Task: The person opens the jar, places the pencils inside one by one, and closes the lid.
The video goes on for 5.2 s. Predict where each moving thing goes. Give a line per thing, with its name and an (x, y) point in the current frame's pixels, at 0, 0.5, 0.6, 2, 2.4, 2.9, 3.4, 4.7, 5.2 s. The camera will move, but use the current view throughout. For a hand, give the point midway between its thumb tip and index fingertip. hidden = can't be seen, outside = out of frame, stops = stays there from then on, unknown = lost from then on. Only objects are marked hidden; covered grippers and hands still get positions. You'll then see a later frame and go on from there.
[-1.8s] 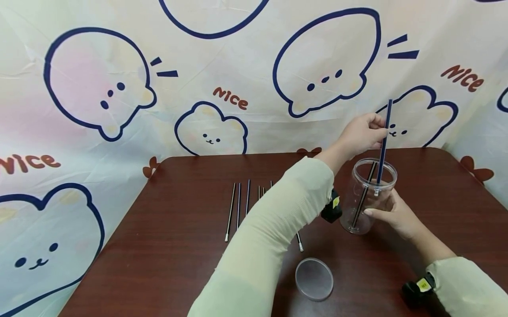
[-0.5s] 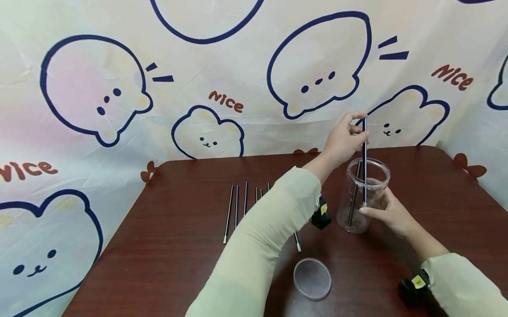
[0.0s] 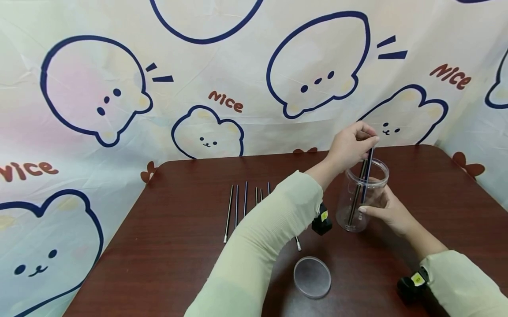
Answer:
blue pencil: (366, 176) (369, 186) (369, 188) (360, 193) stops
left hand: (373, 138) (378, 153) (378, 156) (325, 159) (286, 170) (244, 185) (224, 194) (225, 204) (223, 204)

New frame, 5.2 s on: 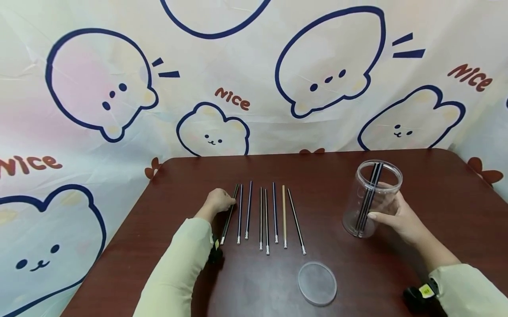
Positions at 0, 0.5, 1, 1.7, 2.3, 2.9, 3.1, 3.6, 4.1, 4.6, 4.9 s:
black striped pencil: (229, 214) (227, 210) (236, 190) (276, 169) (318, 142) (369, 118) (376, 126) (387, 149) (382, 158) (377, 165) (376, 165)
left hand: (227, 203) (225, 197) (237, 176) (277, 154) (317, 127) (365, 103) (374, 107) (385, 134) (380, 142) (374, 136) (373, 129)

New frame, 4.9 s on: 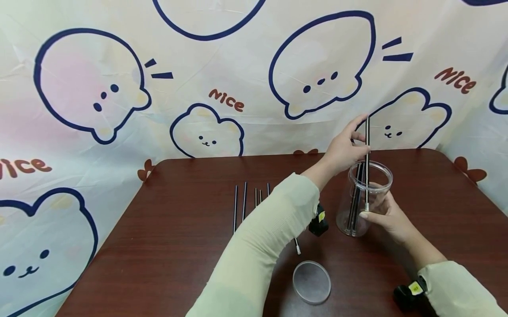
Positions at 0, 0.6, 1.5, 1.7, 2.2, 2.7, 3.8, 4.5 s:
black striped pencil: (367, 165) (363, 178) (369, 194) (369, 194) (365, 195) (367, 195) hidden hidden
left hand: (364, 130) (359, 138) (368, 160) (369, 162) (370, 167) (367, 159) (285, 168) (242, 189)

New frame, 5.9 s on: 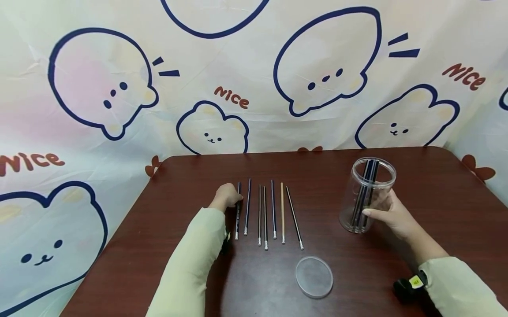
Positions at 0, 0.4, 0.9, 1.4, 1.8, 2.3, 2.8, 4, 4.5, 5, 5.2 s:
blue pencil: (238, 210) (235, 210) (238, 199) (260, 176) (291, 158) (331, 129) (352, 116) (364, 154) (365, 158) (367, 165) (367, 169)
left hand: (235, 201) (233, 199) (239, 187) (261, 161) (289, 142) (326, 112) (346, 97) (366, 132) (366, 127) (372, 133) (376, 137)

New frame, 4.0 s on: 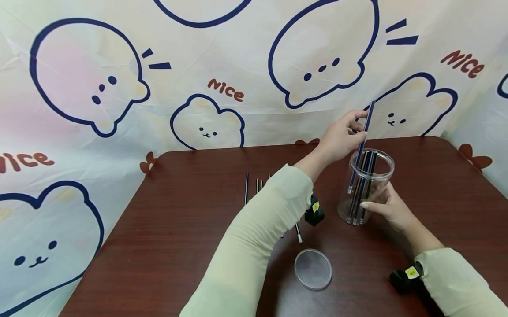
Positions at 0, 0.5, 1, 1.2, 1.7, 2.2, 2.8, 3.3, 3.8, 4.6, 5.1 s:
blue pencil: (362, 147) (363, 150) (365, 158) (365, 162) (361, 179) (360, 184) (358, 186) hidden hidden hidden hidden
left hand: (364, 124) (364, 119) (371, 125) (374, 129) (375, 140) (373, 148) (370, 149) (340, 148) (300, 156) (257, 175) (242, 183)

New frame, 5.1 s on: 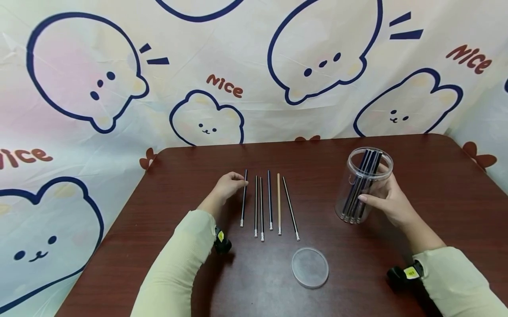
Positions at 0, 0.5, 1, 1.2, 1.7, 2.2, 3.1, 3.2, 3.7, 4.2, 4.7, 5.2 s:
blue pencil: (244, 198) (244, 198) (244, 198) (244, 198) (239, 199) (239, 191) (254, 167) (258, 163) (274, 146) (303, 126) (331, 115) (356, 122)
left hand: (241, 181) (239, 188) (238, 188) (240, 189) (236, 188) (237, 178) (251, 150) (254, 146) (270, 126) (298, 103) (320, 93) (347, 102)

